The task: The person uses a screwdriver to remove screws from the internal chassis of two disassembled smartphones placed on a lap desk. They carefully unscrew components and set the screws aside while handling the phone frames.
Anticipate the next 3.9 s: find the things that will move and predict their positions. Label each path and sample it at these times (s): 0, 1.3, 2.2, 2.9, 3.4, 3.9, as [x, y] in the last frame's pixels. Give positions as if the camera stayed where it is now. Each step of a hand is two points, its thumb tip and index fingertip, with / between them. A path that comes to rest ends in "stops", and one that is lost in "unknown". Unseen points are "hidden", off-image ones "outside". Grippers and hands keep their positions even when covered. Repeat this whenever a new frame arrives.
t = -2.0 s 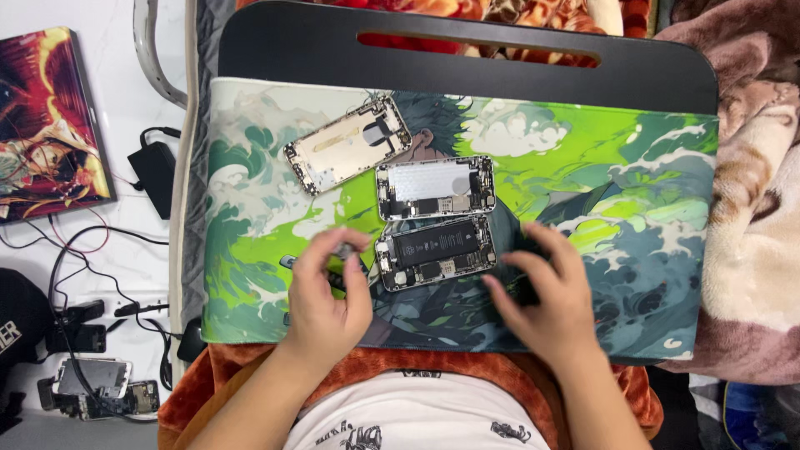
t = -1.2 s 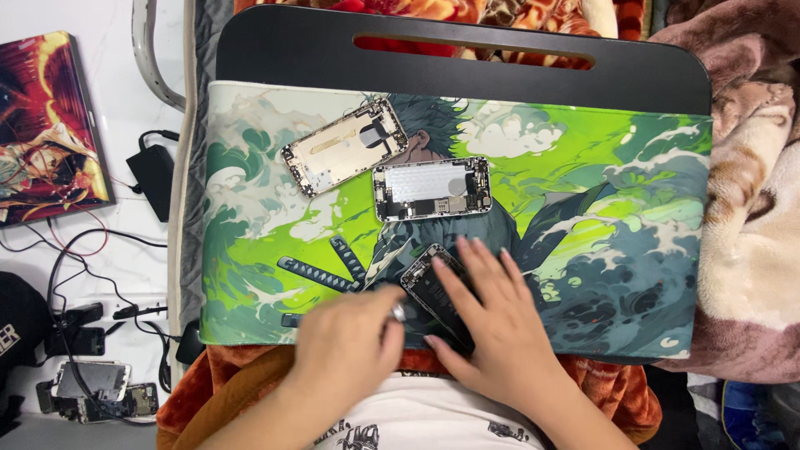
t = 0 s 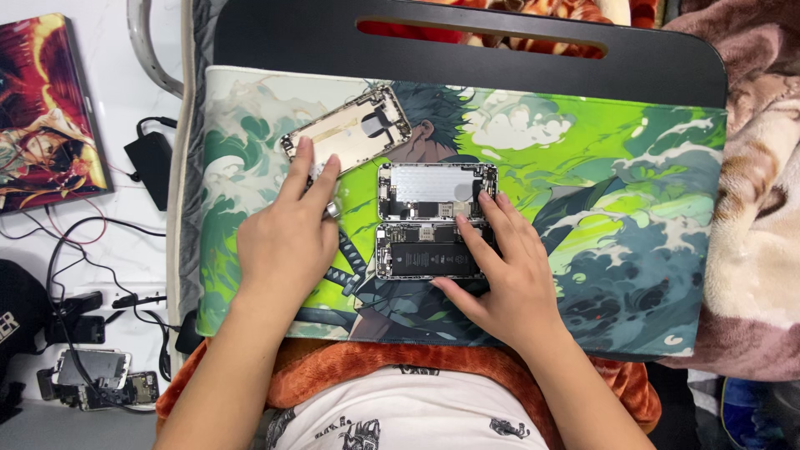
open phone with black battery: [431, 250] [431, 245] [418, 242] stops
empty gold phone housing: [346, 135] [434, 183] [418, 184] stops
silver phone chassis with logic board: [438, 193] [585, 158] stops
gray precision screwdriver: [331, 209] hidden [394, 267] [401, 271] [318, 297] [299, 243]
left hand: [321, 219]/[335, 162] [418, 280]/[408, 212] [417, 278]/[406, 226] [424, 279]/[410, 233] [349, 255]/[357, 243] [312, 247]/[287, 221]
right hand: [438, 281]/[459, 217] [504, 256]/[588, 167] [453, 277]/[452, 238] stops

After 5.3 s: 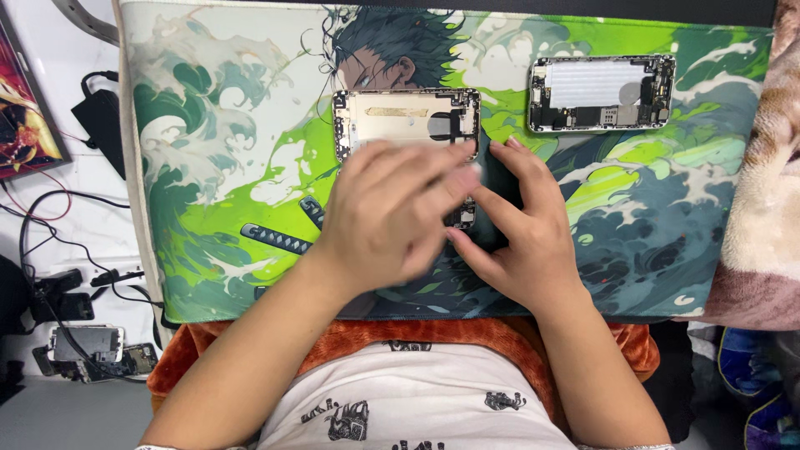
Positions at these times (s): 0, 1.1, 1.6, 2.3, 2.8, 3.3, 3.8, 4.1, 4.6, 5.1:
gray precision screwdriver: hidden hidden [450, 182] [445, 168] [442, 159] [439, 157] [434, 157] [431, 158] [425, 168] [389, 149]
left hand: [436, 202]/[466, 168] [434, 214]/[477, 177] [438, 218]/[489, 185] [436, 179]/[459, 138] [436, 170]/[445, 127] [436, 170]/[443, 131] [434, 169]/[436, 133] [434, 171]/[430, 133] [433, 183]/[412, 141] [401, 169]/[380, 116]
right hand: [453, 230]/[466, 181] outside/[450, 436] [516, 210]/[508, 164] [468, 187]/[468, 154] [464, 187]/[458, 157] [459, 186]/[455, 156] [455, 187]/[454, 159] [455, 189]/[454, 159] [451, 183]/[456, 172] [477, 171]/[487, 173]

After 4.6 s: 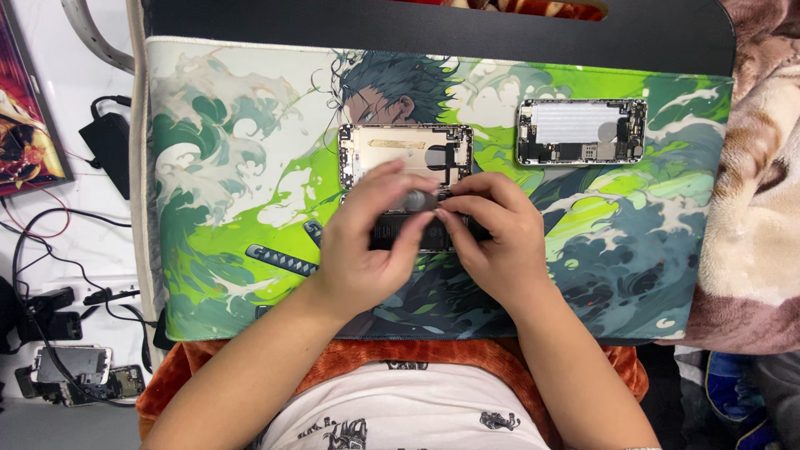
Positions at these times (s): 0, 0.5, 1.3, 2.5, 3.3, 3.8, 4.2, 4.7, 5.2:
gray precision screwdriver: [419, 200] [386, 182] hidden [388, 184] [389, 184] [389, 185] [394, 199] [410, 213] [413, 217]
left hand: [426, 213]/[407, 177] [397, 199]/[378, 153] [386, 225]/[410, 184] [397, 200]/[384, 159] unknown
right hand: [443, 211]/[448, 202] [467, 201]/[476, 204] [450, 212]/[457, 203] [436, 216]/[440, 204] [438, 219]/[442, 209] [441, 211]/[441, 202] [431, 223]/[438, 212] stops

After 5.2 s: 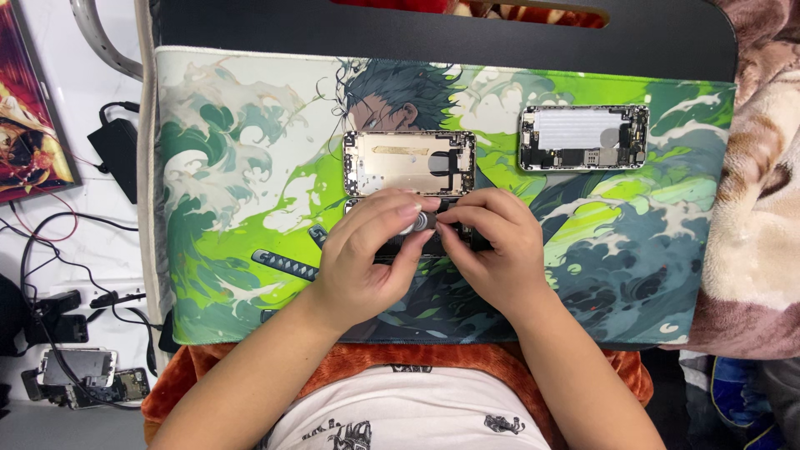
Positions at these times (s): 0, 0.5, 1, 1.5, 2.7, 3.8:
gray precision screwdriver: [419, 221] [412, 216] [428, 216] [437, 206] hidden [436, 208]
left hand: [431, 231]/[413, 208] [424, 229]/[395, 198] [439, 229]/[426, 199] [444, 218]/[438, 187] [447, 230]/[464, 202] [443, 222]/[429, 180]
right hand: [440, 227]/[446, 215] [444, 223]/[443, 210] [486, 211]/[498, 206] [472, 214]/[478, 205] [470, 217]/[476, 208] [493, 200]/[495, 197]

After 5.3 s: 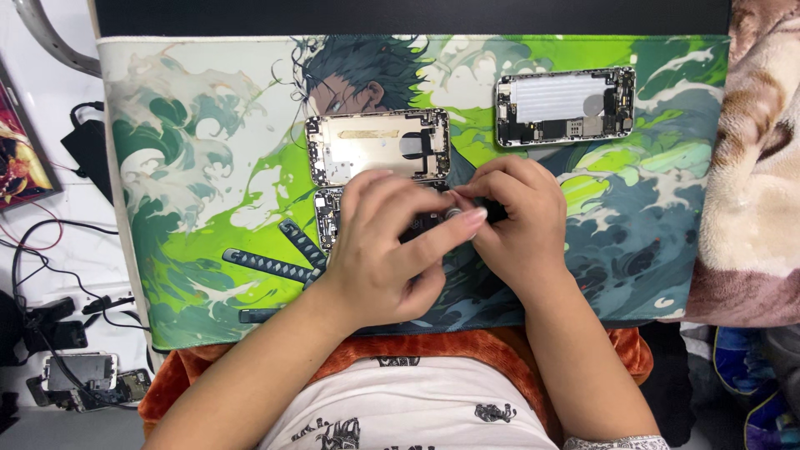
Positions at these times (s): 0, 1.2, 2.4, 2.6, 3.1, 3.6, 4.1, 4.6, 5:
gray precision screwdriver: [452, 215] [424, 194] [442, 210] [446, 213] [425, 179] [426, 186] [417, 196] [420, 189] [419, 187]
left hand: [430, 255]/[473, 215] [433, 209]/[419, 166] [444, 220]/[454, 203] [430, 236]/[461, 209] [420, 218]/[421, 146] [426, 220]/[421, 158] [433, 212]/[413, 174] [431, 210]/[417, 162] [434, 211]/[416, 161]
right hand: [456, 199]/[471, 193] [446, 201]/[460, 201] [450, 200]/[467, 206] [451, 204]/[463, 202] stops

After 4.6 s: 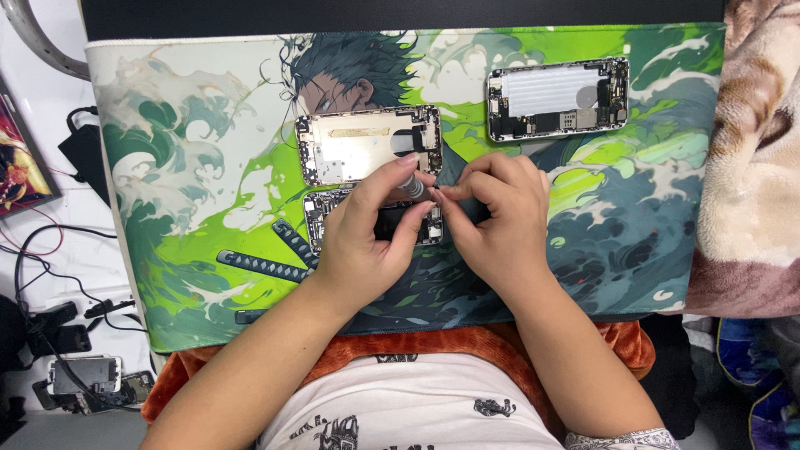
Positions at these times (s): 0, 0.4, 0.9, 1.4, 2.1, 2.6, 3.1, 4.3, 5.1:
gray precision screwdriver: [414, 186] [413, 184] [411, 188] [410, 185] [413, 185] [412, 185] [395, 183] [384, 181] [398, 203]
left hand: [426, 207]/[409, 159] [428, 208]/[409, 158] [427, 209]/[405, 157] [426, 208]/[403, 156] [427, 207]/[407, 154] [427, 207]/[404, 154] [415, 204]/[376, 154] [410, 204]/[354, 152] [417, 223]/[386, 170]

